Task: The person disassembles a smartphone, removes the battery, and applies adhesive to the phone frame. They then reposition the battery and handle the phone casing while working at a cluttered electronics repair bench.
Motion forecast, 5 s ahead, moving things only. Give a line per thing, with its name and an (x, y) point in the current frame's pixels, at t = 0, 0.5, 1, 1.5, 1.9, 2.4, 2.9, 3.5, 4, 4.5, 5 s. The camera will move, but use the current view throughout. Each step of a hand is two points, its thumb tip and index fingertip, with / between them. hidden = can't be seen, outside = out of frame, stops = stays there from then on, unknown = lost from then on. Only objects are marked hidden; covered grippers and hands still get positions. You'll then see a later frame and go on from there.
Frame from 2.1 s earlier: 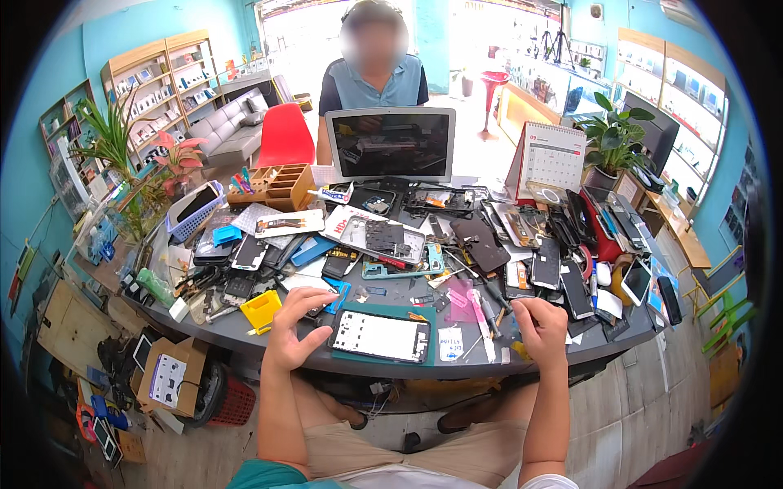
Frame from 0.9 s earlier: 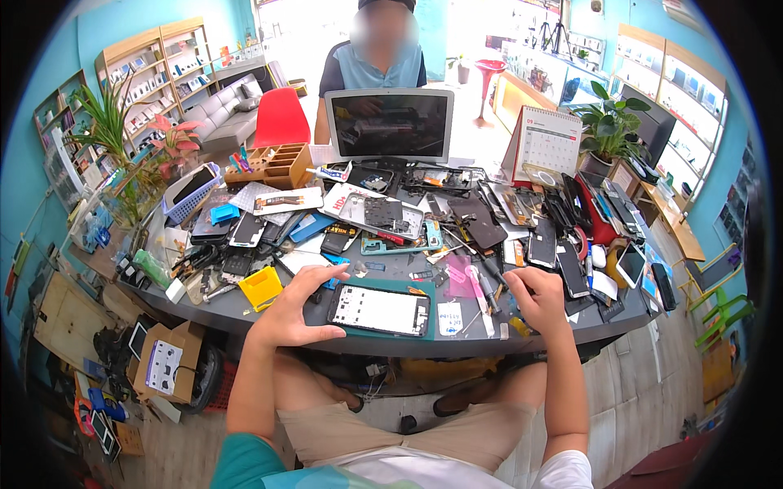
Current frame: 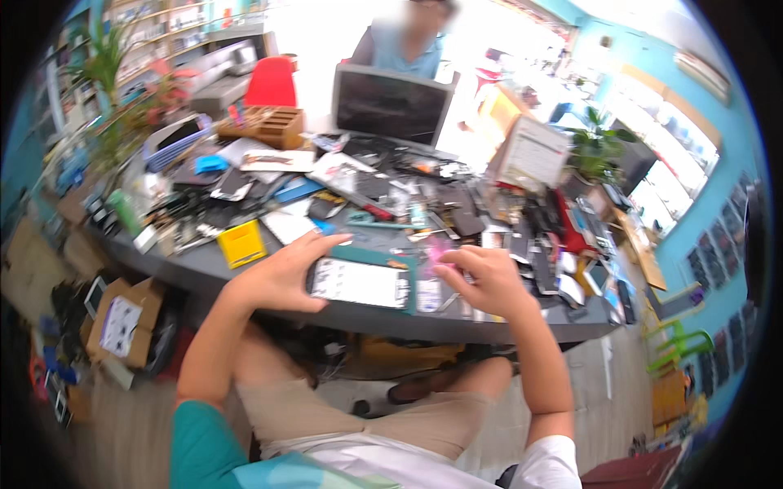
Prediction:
black phone frame with silver plate: (360, 284) (360, 284) (346, 276) (355, 256) (368, 242) (380, 243) (384, 256) (375, 257) (382, 258) (392, 256) (383, 254)
phone screen with orange flex cable: (278, 160) (278, 160) (278, 160) (278, 160) (278, 160) (278, 160) (278, 160) (278, 160) (278, 160) (277, 157) (268, 117)
left hand: (323, 303)/(347, 236) (330, 300)/(353, 229) (320, 298)/(351, 218) (336, 279)/(337, 184) (352, 257)/(348, 192) (369, 258)/(377, 210) (369, 271)/(372, 214) (364, 275)/(367, 217) (370, 276)/(372, 215) stops
right hand: (442, 267)/(445, 264) (393, 297)/(402, 243) (349, 303)/(342, 231) (353, 292)/(375, 203) (354, 282)/(396, 195) (373, 285)/(404, 191) (382, 135)/(391, 129) (379, 126)/(392, 118) (306, 165)/(311, 133) (307, 176)/(297, 145) (302, 125)/(304, 89)

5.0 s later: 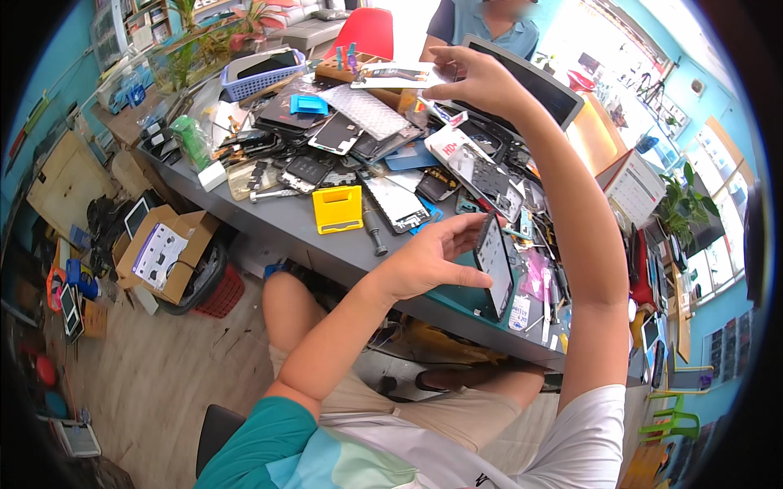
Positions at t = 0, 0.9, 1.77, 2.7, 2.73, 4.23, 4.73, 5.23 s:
black phone frame with silver plate: (494, 265) (492, 267) (486, 258) (481, 260) (483, 260) (476, 258) (479, 256) (496, 261)
phone screen with orange flex cable: (399, 76) (624, 281) (577, 296) (578, 293) (580, 293) (562, 281) (573, 278) (594, 294)
left hand: (488, 289)/(499, 221) (483, 284)/(490, 216) (479, 275)/(486, 204) (476, 276)/(479, 204) (476, 276)/(479, 204) (467, 271)/(469, 199) (472, 264)/(474, 196) (496, 272)/(496, 204)
right hand: (434, 96)/(439, 56) (638, 300)/(637, 238) (586, 305)/(584, 265) (568, 317)/(574, 251) (568, 318)/(575, 251) (512, 320)/(540, 245) (520, 312)/(554, 252) (543, 328)/(569, 274)

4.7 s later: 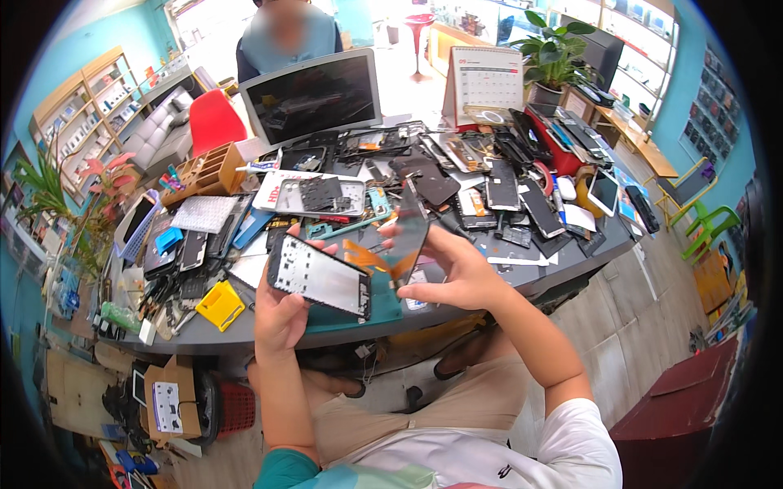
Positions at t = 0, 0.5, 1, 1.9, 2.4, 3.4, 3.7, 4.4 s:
black phone frame with silver plate: (321, 278) (331, 274) (335, 273) (327, 268) (319, 255) (306, 250) (306, 251) (313, 255)
phone screen with orange flex cable: (410, 236) (448, 233) (436, 207) (446, 194) (420, 240) (402, 250) (395, 251) (366, 235)
left hand: (302, 295)/(293, 229) (318, 291)/(312, 222) (337, 304)/(320, 225) (325, 289)/(317, 225) (304, 261)/(305, 211) (271, 254)/(296, 208) (271, 255)/(298, 209) (275, 258)/(302, 219)
right hand: (403, 294)/(394, 218) (435, 294)/(429, 224) (433, 264)/(432, 194) (440, 225)/(446, 167) (419, 301)/(435, 227) (416, 302)/(422, 227) (413, 310)/(417, 226) (391, 295)/(391, 213)

